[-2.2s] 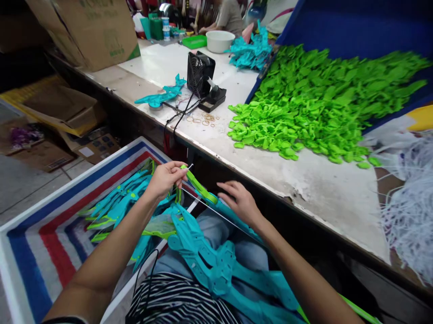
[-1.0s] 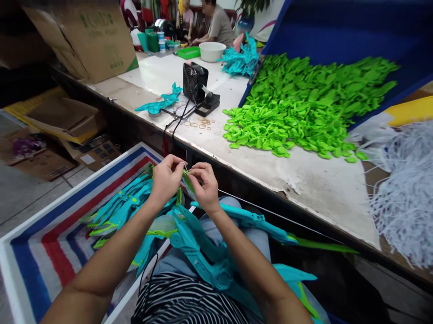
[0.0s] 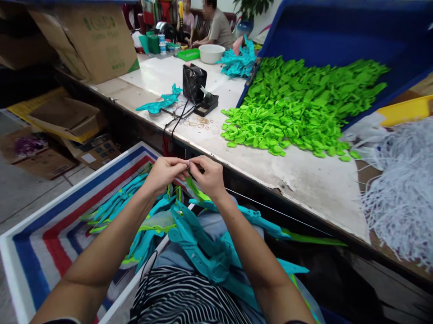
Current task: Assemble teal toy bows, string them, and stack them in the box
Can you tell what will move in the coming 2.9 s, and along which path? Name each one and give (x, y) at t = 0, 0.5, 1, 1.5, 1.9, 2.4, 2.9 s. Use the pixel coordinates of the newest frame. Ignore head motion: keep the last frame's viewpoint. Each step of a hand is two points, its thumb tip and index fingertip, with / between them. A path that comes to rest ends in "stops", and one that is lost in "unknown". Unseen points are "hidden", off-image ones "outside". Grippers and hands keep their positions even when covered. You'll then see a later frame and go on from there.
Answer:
teal and green toy bow: (249, 215) (249, 232) (245, 217) (240, 213) (117, 182) (135, 204) (148, 220)
teal and green toy bow: (225, 247) (225, 247) (225, 247) (225, 247) (221, 249) (225, 248) (239, 225)
left hand: (189, 165)/(191, 167) (191, 170)/(194, 173) (199, 155)/(201, 151) (233, 214)/(247, 202) (127, 187)/(122, 179) unknown
right hand: (190, 163)/(186, 165) (197, 168)/(194, 172) (238, 185)/(233, 185) (242, 219)/(242, 201) (213, 237)/(212, 231) (219, 251)/(222, 226) (231, 224)/(234, 210)

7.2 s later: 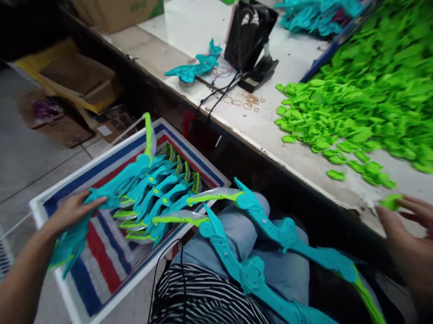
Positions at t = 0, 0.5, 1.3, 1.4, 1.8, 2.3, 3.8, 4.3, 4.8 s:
teal and green toy bow: (95, 200) (175, 235) (196, 238) (191, 225) (236, 210) (231, 198) (282, 245) (269, 236) (197, 218)
small green plastic cap: (390, 202) (194, 222) (284, 204) (346, 202) (403, 217) stops
small green plastic cap: (336, 175) (336, 175) (336, 175) (336, 175) (336, 175) (345, 173) (270, 234) (257, 222) (190, 208)
left hand: (114, 197)/(105, 202) (191, 204)/(179, 208) (192, 207)/(184, 207) (184, 200)/(178, 201) (223, 189)/(212, 178) (217, 178)/(209, 175) (289, 219)/(264, 220) (279, 227)/(254, 214) (190, 201)/(185, 203)
right hand: (355, 202)/(366, 185) (198, 237)/(187, 229) (291, 218)/(284, 198) (349, 212)/(344, 196) (395, 206)/(395, 205) (354, 176)/(337, 168) (283, 249)/(263, 233) (267, 231)/(270, 206) (201, 225)/(199, 199)

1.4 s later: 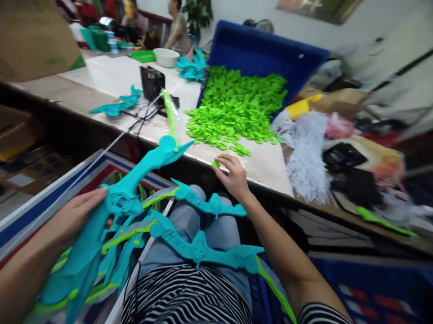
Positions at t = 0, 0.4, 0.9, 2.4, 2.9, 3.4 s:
teal and green toy bow: (120, 200) (151, 183) (152, 180) (178, 191) (169, 189) (126, 196)
small green plastic cap: (216, 165) (254, 168) stops
small green plastic cap: (225, 156) (225, 156) (228, 154) (185, 196) (176, 192) (129, 200)
left hand: (116, 189)/(117, 198) (145, 176)/(144, 176) (143, 172)/(143, 175) (184, 179)/(182, 190) (180, 186)/(172, 187) (124, 192)/(127, 201)
right hand: (216, 168)/(213, 162) (247, 163)/(250, 163) (229, 153)/(224, 152) (188, 198)/(180, 196) (179, 193)/(182, 180) (135, 204)/(134, 191)

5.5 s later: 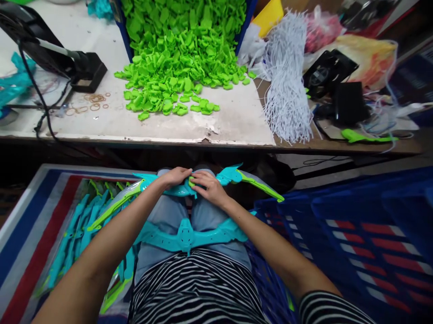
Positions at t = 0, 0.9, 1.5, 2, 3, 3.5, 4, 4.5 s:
teal and green toy bow: (189, 187) (193, 183) (197, 183) (198, 187) (197, 187) (194, 181) (191, 184) (191, 184)
teal and green toy bow: (185, 236) (185, 236) (185, 236) (185, 236) (185, 236) (185, 236) (189, 234) (198, 228)
small green plastic cap: (214, 108) (214, 108) (219, 111) (225, 127) (198, 192) (193, 177) (192, 182) (192, 182)
small green plastic cap: hidden hidden hidden (220, 113) (220, 113) (220, 113) (217, 130) (214, 149)
left hand: (197, 169)/(195, 177) (200, 192)/(198, 178) (199, 190)/(196, 187) (203, 187)/(196, 186) (204, 187)/(194, 185) (192, 188)/(200, 180) (190, 228)/(186, 226) (203, 219)/(191, 221)
right hand: (192, 186)/(188, 181) (215, 119)/(210, 115) (219, 113)/(214, 106) (220, 130)/(224, 122) (197, 193)/(199, 179) (222, 124)/(219, 121) unknown

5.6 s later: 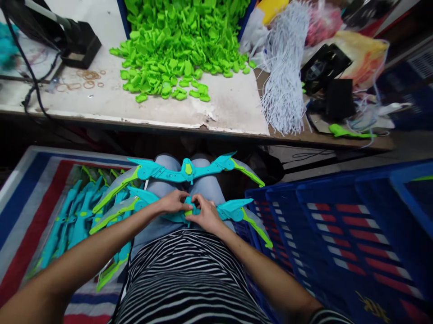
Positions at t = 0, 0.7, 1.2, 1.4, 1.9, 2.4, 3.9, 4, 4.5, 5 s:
teal and green toy bow: (189, 210) (187, 209) (190, 210) (191, 210) (191, 211) (190, 206) (189, 205) (188, 206) (183, 195) (184, 197)
small green plastic cap: hidden hidden hidden (179, 94) (179, 94) (188, 109) (188, 214) (187, 216) (183, 191) (185, 198)
left hand: (195, 208)/(190, 205) (191, 211)/(191, 202) (194, 209)/(194, 196) (197, 229)/(197, 201) (191, 219)/(191, 207) (197, 203)/(188, 203) (193, 209)/(186, 205) (193, 209)/(188, 206) (178, 204)/(195, 199) (187, 209)/(194, 202)
right hand: (186, 216)/(189, 203) (184, 216)/(185, 194) (187, 164)/(183, 161) (155, 111)/(153, 111) (185, 104)/(182, 106) (188, 115)/(181, 108) (184, 216)/(187, 195) (183, 218)/(187, 198) (269, 119)/(263, 118) unknown

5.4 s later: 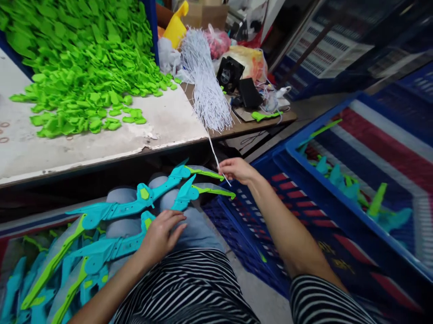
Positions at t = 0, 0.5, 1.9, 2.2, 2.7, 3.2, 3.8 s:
white strings: (214, 153) (224, 169) (225, 167) (226, 168) (225, 170) (222, 166) (223, 166)
left hand: (183, 223)/(187, 219) (223, 213)/(222, 217) (234, 200)/(237, 205) (238, 202)/(241, 205) (227, 203)/(230, 207) (230, 206)/(233, 209) (234, 203)/(232, 206)
right hand: (215, 171)/(218, 169) (236, 206)/(237, 209) (233, 205)/(230, 206) (233, 204)/(233, 206) (237, 202)/(236, 203) (234, 203)/(232, 204) (235, 201)/(232, 200)

